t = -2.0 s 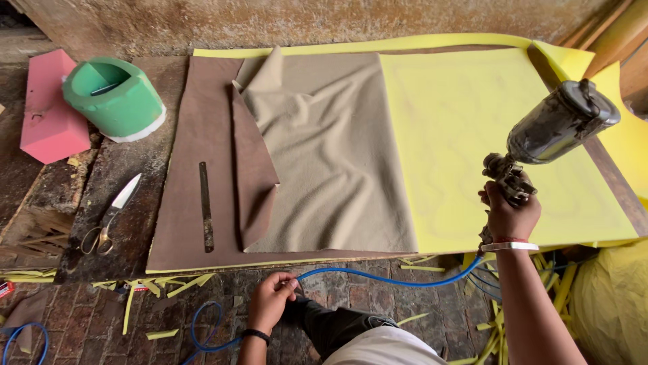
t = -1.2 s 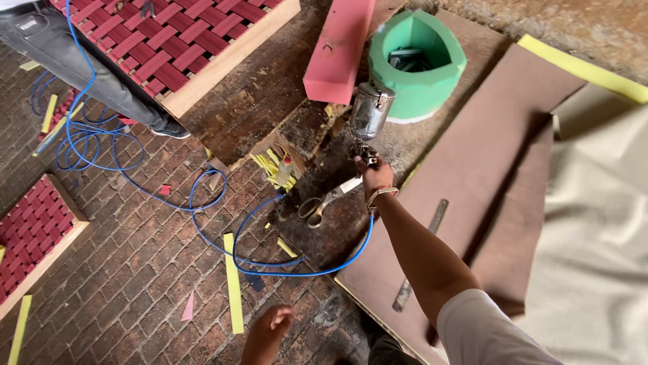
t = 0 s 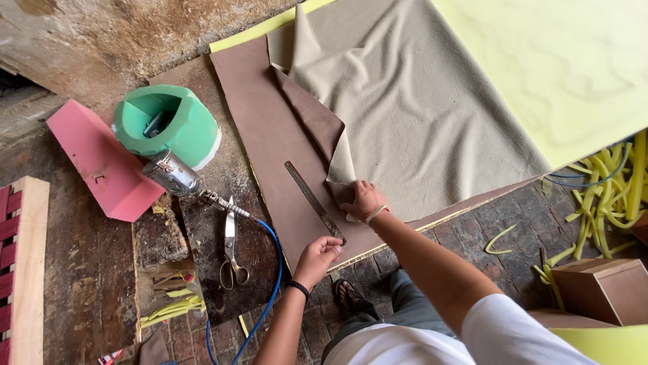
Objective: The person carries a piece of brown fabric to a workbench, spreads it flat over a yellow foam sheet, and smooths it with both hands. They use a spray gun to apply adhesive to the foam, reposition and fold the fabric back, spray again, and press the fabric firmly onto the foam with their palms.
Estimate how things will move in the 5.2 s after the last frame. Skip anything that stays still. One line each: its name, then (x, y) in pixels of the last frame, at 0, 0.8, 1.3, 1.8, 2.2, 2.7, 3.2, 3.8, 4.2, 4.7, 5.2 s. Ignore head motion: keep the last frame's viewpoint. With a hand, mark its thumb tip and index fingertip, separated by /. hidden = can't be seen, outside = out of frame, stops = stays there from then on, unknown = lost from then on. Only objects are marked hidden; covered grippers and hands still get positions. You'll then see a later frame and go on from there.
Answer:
brown fabric with beige backing: (375, 127) (356, 131) (416, 117) (444, 117) (451, 119) (443, 110) (474, 98) (491, 110) (445, 113) (453, 102) (546, 52)
left hand: (338, 247)/(340, 244) (355, 190)/(361, 189) (402, 191)/(395, 178) (479, 187)/(470, 161) (521, 169)/(504, 149) (608, 132)/(582, 122) outside/(644, 95) outside (497, 132)/(466, 142) (547, 37)/(530, 46) outside
right hand: (340, 209)/(351, 186) (408, 163)/(407, 156) outside outside outside outside outside outside outside (600, 127)/(591, 128) (568, 66)/(559, 49)

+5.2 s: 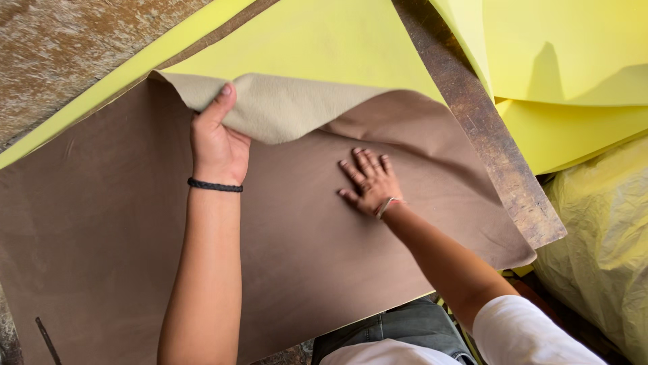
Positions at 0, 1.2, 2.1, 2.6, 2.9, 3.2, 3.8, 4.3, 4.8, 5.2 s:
brown fabric with beige backing: (273, 208) (259, 173) (244, 149) (271, 135) (283, 120) (264, 161) stops
left hand: (225, 86)/(224, 67) (327, 45)/(328, 53) (263, 80)/(241, 59) (240, 51)/(218, 30) (246, 36)/(220, 16) (319, 23)/outside (313, 9)/outside (235, 64)/(216, 45) (205, 66)/(172, 58) (341, 50)/(317, 20)
right hand: (342, 191)/(345, 160) (375, 97)/(397, 66) outside outside outside outside outside (314, 14)/outside (313, 12)/outside outside

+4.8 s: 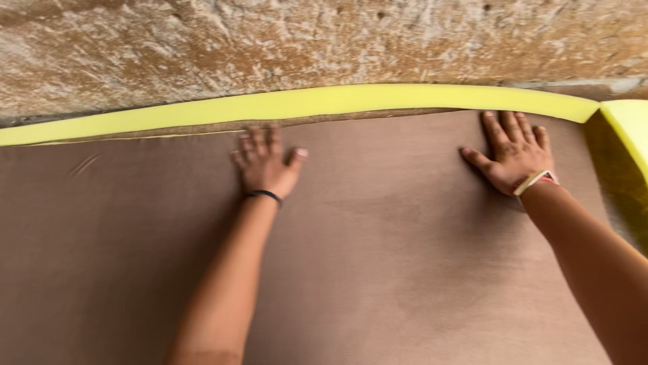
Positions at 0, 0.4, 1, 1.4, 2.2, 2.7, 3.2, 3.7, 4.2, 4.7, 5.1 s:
left hand: (303, 149)/(269, 123) (493, 221)/(474, 169) (483, 285)/(479, 241) outside outside outside outside outside (42, 217)/(30, 190) (48, 180)/(40, 154) (41, 189)/(27, 164)
right hand: (465, 152)/(490, 112) (495, 134)/(551, 110) (528, 285)/(600, 272) outside outside outside outside/(32, 340) outside (40, 200)/(55, 169) (45, 176)/(58, 148) (124, 187)/(156, 154)

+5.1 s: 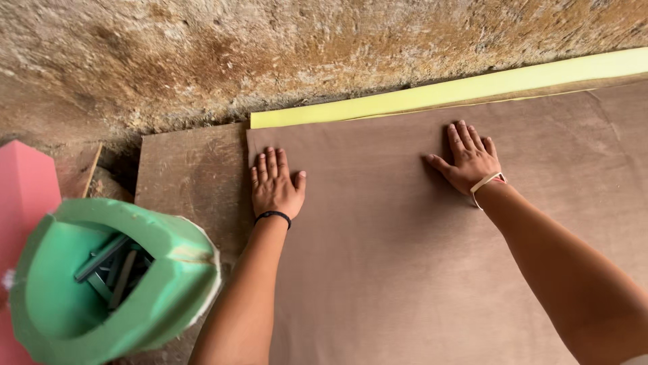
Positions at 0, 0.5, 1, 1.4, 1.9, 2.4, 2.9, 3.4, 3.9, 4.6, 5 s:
brown fabric with beige backing: (456, 238) (456, 238) (456, 238) (456, 238) (456, 238) (456, 238) outside hidden hidden hidden hidden
left hand: (304, 173)/(280, 147) (367, 240)/(340, 214) outside/(396, 358) outside outside outside outside outside outside outside unknown
right hand: (425, 156)/(451, 121) (391, 182)/(403, 147) outside/(430, 322) outside outside outside outside outside outside outside outside

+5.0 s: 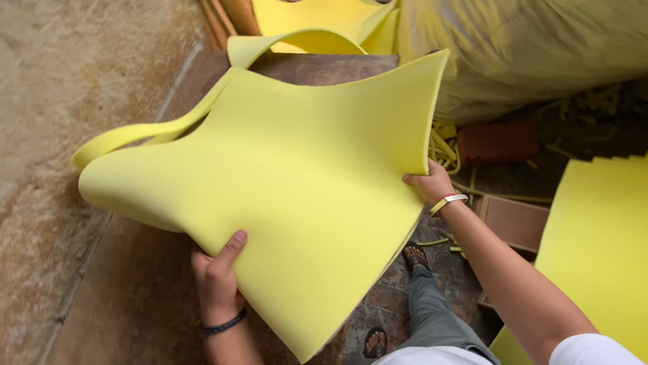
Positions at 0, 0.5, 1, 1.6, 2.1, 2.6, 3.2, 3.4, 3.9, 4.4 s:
yellow foam sheet: (294, 193) (484, 343) outside outside hidden outside stops
left hand: (240, 231)/(239, 219) outside unknown
right hand: (404, 177)/(407, 166) outside outside unknown

